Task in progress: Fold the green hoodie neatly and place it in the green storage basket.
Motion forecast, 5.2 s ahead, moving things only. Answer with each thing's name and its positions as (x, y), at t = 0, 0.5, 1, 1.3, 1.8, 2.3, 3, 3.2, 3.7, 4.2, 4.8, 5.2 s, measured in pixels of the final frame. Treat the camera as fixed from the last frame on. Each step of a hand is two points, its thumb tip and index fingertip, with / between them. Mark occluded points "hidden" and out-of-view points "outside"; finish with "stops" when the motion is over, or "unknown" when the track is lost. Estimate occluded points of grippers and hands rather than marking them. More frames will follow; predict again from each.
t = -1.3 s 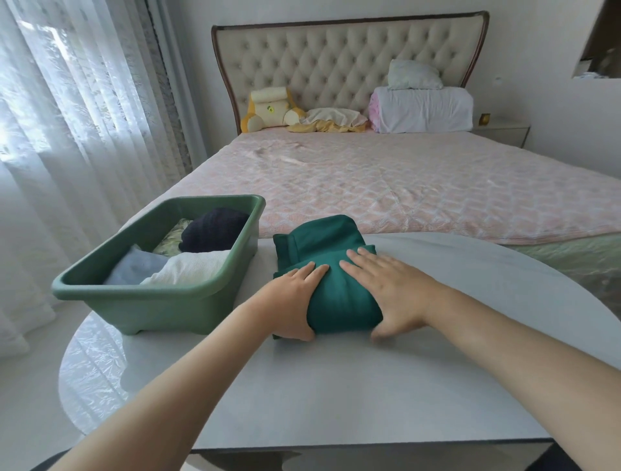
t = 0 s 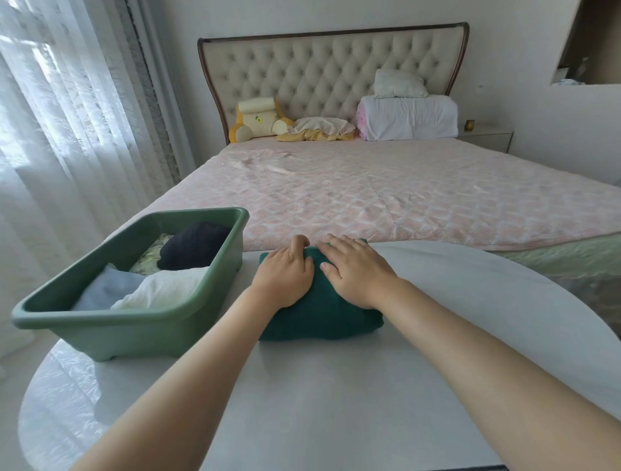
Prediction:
green hoodie: (320, 294) (321, 299) (322, 303) (323, 307) (323, 297) (314, 287) (310, 272) (314, 267) (219, 189) (140, 244) (151, 258) (168, 260)
left hand: (306, 257)/(306, 248) (312, 256)/(308, 259) (300, 264)/(299, 261) (325, 279)/(321, 263) (311, 260)/(308, 246) (314, 338)/(318, 268) (308, 256)/(287, 246) (307, 255)/(289, 239) (197, 168)/(188, 151) (116, 235)/(116, 219) (131, 230)/(142, 220) (152, 228)/(155, 235)
right hand: (323, 262)/(318, 238) (316, 263)/(321, 253) (322, 266)/(331, 257) (332, 272)/(350, 264) (331, 326)/(338, 270) (322, 337)/(333, 260) (321, 310)/(327, 252) (330, 310)/(326, 254) (239, 244)/(229, 182) (135, 285)/(129, 227) (154, 229)/(172, 210) (168, 232)/(189, 218)

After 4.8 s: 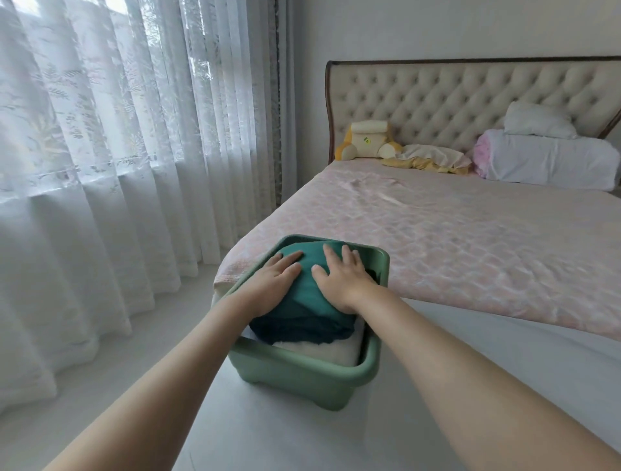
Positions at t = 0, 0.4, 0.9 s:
left hand: (299, 263)/(303, 251) (311, 261)/(305, 265) (296, 262)/(302, 255)
right hand: (316, 265)/(328, 245) (326, 270)/(340, 254) (329, 270)/(337, 253)

